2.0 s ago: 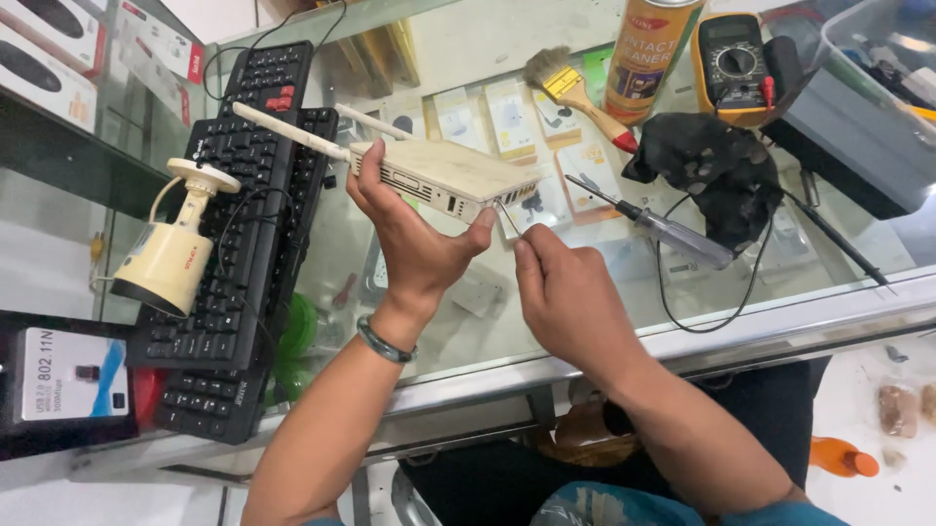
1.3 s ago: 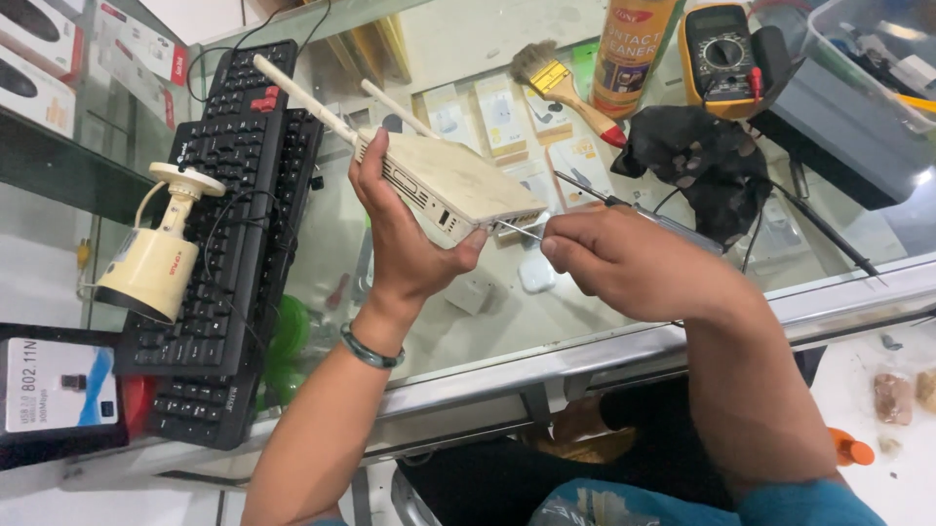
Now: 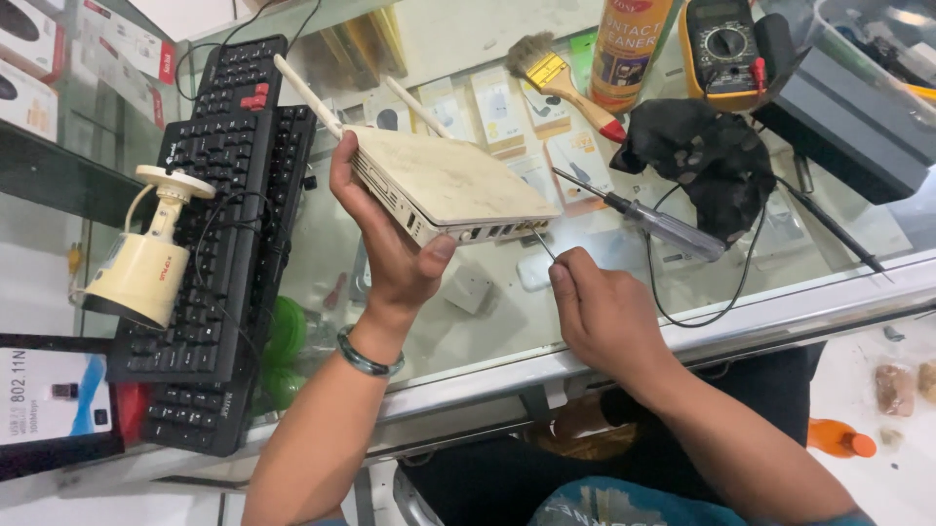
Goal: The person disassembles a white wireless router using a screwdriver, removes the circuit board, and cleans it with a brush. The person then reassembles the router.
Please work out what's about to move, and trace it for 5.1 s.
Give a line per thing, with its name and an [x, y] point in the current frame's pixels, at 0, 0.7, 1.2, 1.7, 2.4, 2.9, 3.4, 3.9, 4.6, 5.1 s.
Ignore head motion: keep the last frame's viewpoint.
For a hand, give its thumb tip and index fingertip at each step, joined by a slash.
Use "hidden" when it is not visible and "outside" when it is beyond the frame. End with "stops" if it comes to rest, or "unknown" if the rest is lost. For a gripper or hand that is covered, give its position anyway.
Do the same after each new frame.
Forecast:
white router body with antennas: [450, 187] [439, 191] [416, 191] [422, 185] [432, 190] [419, 187] [421, 194] [404, 192] [380, 185] [389, 190]
white vented router cover: [453, 175] [444, 179] [417, 179] [425, 173] [432, 176] [420, 175] [421, 181] [404, 178] [381, 173] [389, 179]
small screwdriver with red collar: [550, 254] [549, 240] [543, 228] [551, 231] [566, 237] [546, 279] [534, 283] [514, 250] [505, 228] [515, 227]
left hand: [463, 248]/[352, 135] [488, 274]/[330, 169] [456, 280]/[298, 163] [399, 247]/[303, 131] [529, 251]/[483, 165] [502, 236]/[445, 166] [502, 235]/[447, 169] [501, 216]/[444, 160] [501, 206]/[442, 156] [513, 211]/[461, 169]
right hand: [560, 273]/[560, 278] [548, 252]/[540, 261] [551, 244]/[552, 260] [591, 255]/[574, 248] [530, 233]/[515, 186] [541, 287]/[526, 274] [525, 290]/[509, 279] [516, 257]/[494, 252] [504, 242]/[482, 255] [521, 244]/[494, 261]

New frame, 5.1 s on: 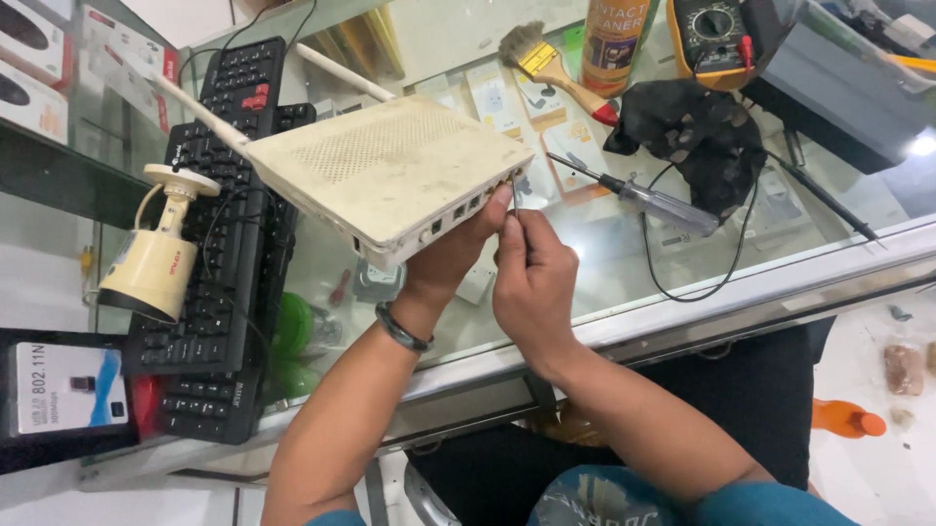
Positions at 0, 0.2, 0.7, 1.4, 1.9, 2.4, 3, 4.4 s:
white router body with antennas: [390, 175] [358, 171] [351, 166] [354, 160] [398, 173] [404, 180] [396, 182] [411, 185]
white vented router cover: [390, 165] [358, 159] [353, 154] [357, 146] [398, 157] [406, 164] [397, 169] [409, 173]
small screwdriver with red collar: [515, 205] [493, 194] [491, 186] [497, 173] [527, 217] [525, 233] [501, 248] [531, 234]
left hand: [513, 193]/[461, 153] [485, 180]/[429, 142] [483, 171]/[429, 141] [475, 176]/[411, 141] [461, 205]/[382, 143] [436, 229]/[431, 160] [405, 231]/[432, 158] [439, 245]/[481, 162]
right hand: [521, 221]/[495, 239] [496, 208]/[481, 230] [497, 196]/[487, 224] [510, 184]/[518, 215] [543, 225]/[530, 248] [548, 248]/[521, 247] [517, 259]/[493, 258] [558, 222]/[563, 262]

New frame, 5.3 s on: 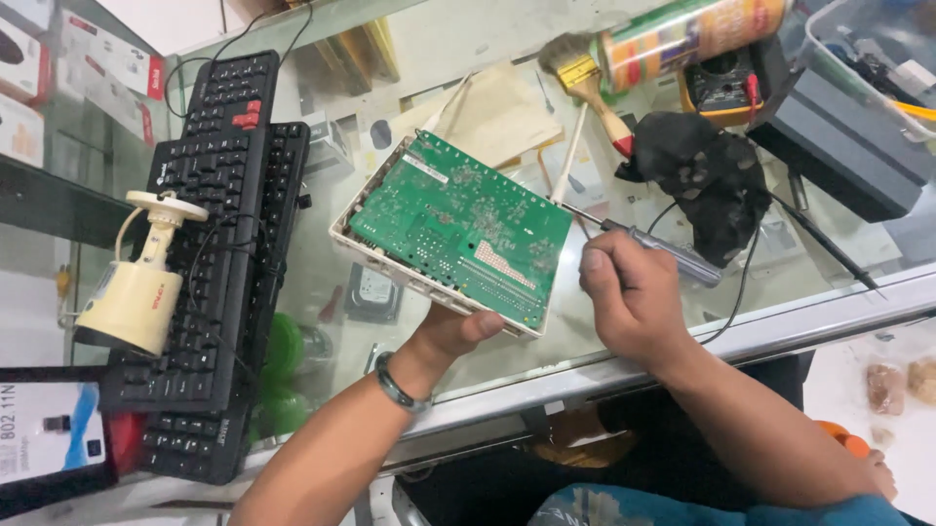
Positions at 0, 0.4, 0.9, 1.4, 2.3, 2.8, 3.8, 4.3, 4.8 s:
white router body with antennas: [449, 241] [437, 238] [279, 192] [185, 174] [282, 156] [286, 159] [334, 177] [384, 236] hidden
white vented router cover: [483, 117] [483, 117] [483, 117] [421, 152] [494, 85] [466, 123] [474, 137] [481, 147] [479, 186]
green circuit board: [459, 229] [449, 230] [284, 181] [197, 162] [287, 146] [290, 150] [336, 158] hidden hidden
small screwdriver with red collar: [597, 222] [675, 132] [567, 120] [491, 112] [547, 200] [594, 275] [628, 302] [631, 303] [637, 324]
left hand: [506, 316]/[487, 215] [441, 294]/[481, 245] [260, 264]/[281, 182] [180, 243]/[193, 159] [264, 209]/[295, 149] [275, 202]/[316, 150] [375, 204]/[366, 175] [352, 194]/[355, 194] [373, 249]/[371, 256]
right hand: [597, 249]/[581, 278] [652, 144]/[669, 159] [619, 146]/[611, 153] [467, 149]/[517, 123] [601, 160]/[604, 172] [593, 199]/[596, 215] [609, 217]/[622, 228] [612, 217]/[630, 231] [614, 225]/[616, 248]

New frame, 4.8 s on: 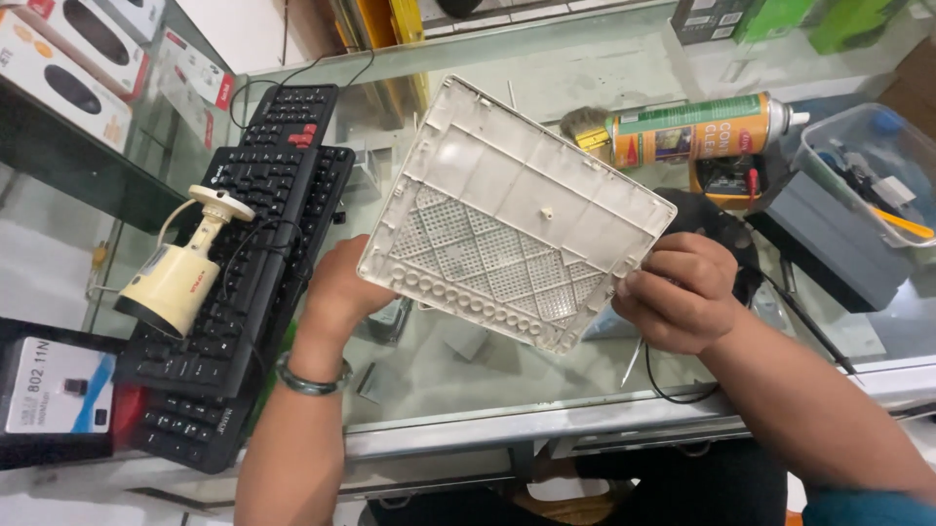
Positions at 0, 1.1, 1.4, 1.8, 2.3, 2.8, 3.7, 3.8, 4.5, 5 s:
white router body with antennas: hidden [488, 303] [488, 303] [496, 293] [500, 292] [500, 292] [506, 299] [509, 298] [505, 302] [504, 311]
white vented router cover: [515, 216] [509, 190] [505, 196] [525, 166] [572, 161] [542, 176] [535, 179] stops
green circuit board: hidden [490, 292] [490, 292] [496, 288] [500, 286] [500, 287] [506, 293] [508, 292] [505, 296] [504, 305]
small screwdriver with red collar: [633, 361] [630, 196] [623, 200] [643, 185] [689, 165] [639, 185] [579, 256] [579, 257] [574, 253] [574, 250]
left hand: [400, 263]/[396, 270] [419, 225]/[438, 225] [429, 223]/[439, 229] [441, 238]/[437, 244] [441, 243]/[454, 243] [437, 251]/[453, 253] [459, 371]/[471, 263] [457, 369]/[470, 257] [466, 379]/[491, 263] [459, 387]/[499, 262]
right hand: [622, 270]/[621, 291] [583, 206]/[602, 212] [578, 211]/[595, 215] [602, 191]/[628, 201] [638, 155]/[677, 182] [606, 177]/[620, 187] [552, 273]/[575, 268] [552, 275]/[576, 268] [549, 273]/[553, 262] [549, 259]/[556, 279]

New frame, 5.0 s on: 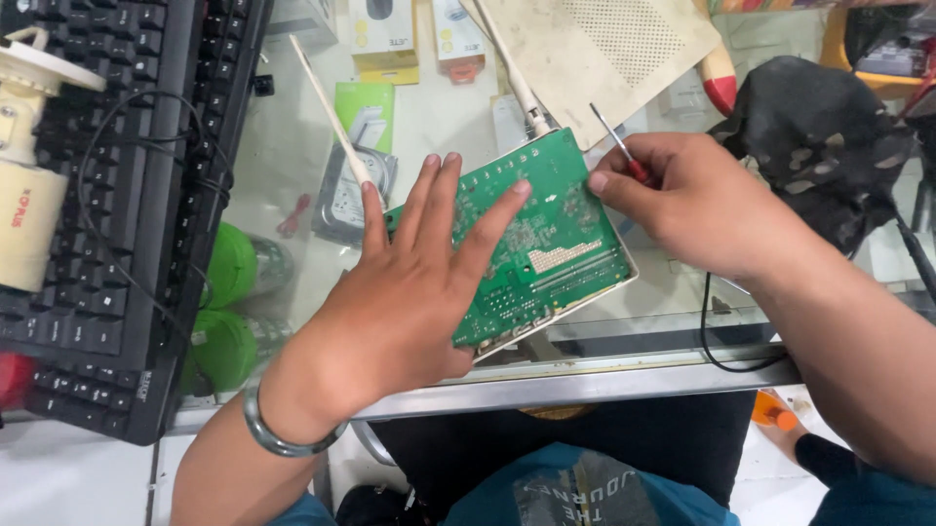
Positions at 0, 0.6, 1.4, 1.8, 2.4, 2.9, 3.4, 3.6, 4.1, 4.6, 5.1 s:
white router body with antennas: [518, 251] [521, 235] [500, 218] [499, 222] [503, 215] [503, 202] [524, 204] [519, 210] [513, 205] [516, 201] [504, 186]
green circuit board: [518, 241] [517, 226] [501, 211] [501, 211] [502, 199] [497, 185] [510, 184] [502, 188] [497, 185] [502, 183] [497, 159]
small screwdriver with red collar: [635, 167] [624, 149] [620, 200] [620, 200] [700, 135] [662, 140] [622, 130] [630, 120] hidden hidden hidden
left hand: [455, 351]/[524, 193] [459, 339]/[524, 187] [448, 331]/[508, 171] [449, 330]/[511, 169] [445, 308]/[509, 160] [443, 295]/[501, 147] [448, 293]/[504, 142] [450, 298]/[490, 126] [443, 306]/[458, 108] [428, 294]/[493, 132] [407, 263]/[433, 73]
right hand: [592, 178]/[599, 210] [601, 168]/[616, 203] [566, 269]/[550, 278] [565, 258]/[551, 261] [709, 162]/[711, 119] [671, 165]/[704, 124] [620, 189]/[609, 162] [622, 176]/[580, 140] [610, 187]/[583, 145] [602, 172]/[582, 151] [599, 194]/[602, 174]

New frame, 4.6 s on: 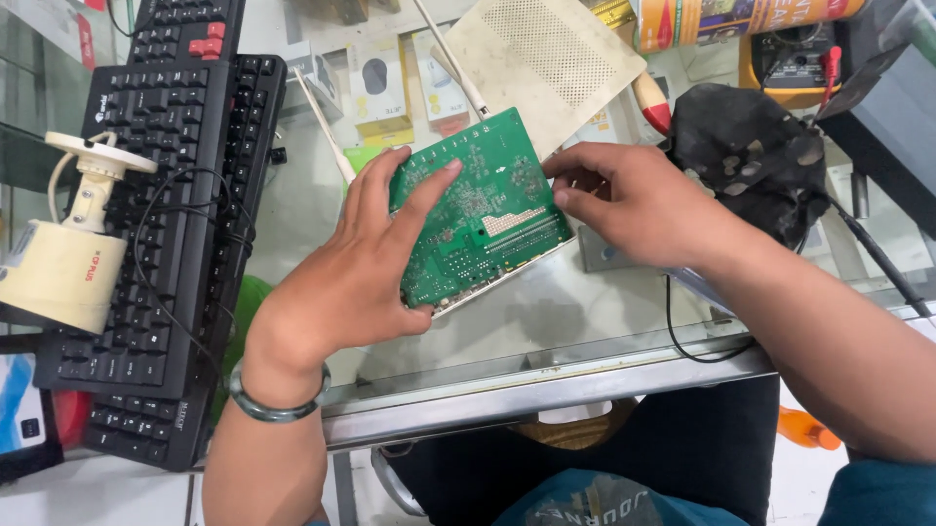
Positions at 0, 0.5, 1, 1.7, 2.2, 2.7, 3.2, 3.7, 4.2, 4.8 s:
white router body with antennas: [471, 219] [462, 210] [442, 212] [430, 262] stops
green circuit board: [474, 212] [467, 193] [459, 190] [452, 183] [452, 177] [446, 184] [455, 191] [454, 183] [471, 153] [471, 137]
left hand: [420, 312]/[456, 170] [400, 287]/[403, 131] [406, 272]/[402, 131] [375, 158]/[344, 116] [362, 145]/[349, 113] [353, 160]/[336, 104] [379, 165]/[370, 124] [352, 138]/[354, 110] [352, 191]/[373, 120] [366, 155]/[375, 125]
right hand: [557, 195]/[542, 180] [559, 213]/[559, 196] [545, 190]/[544, 182] [538, 184]/[539, 196] [548, 184]/[552, 195] [536, 194]/[542, 202] [541, 193]/[543, 189] [555, 179]/[549, 165] [573, 135]/[556, 117] [592, 136]/[588, 109]

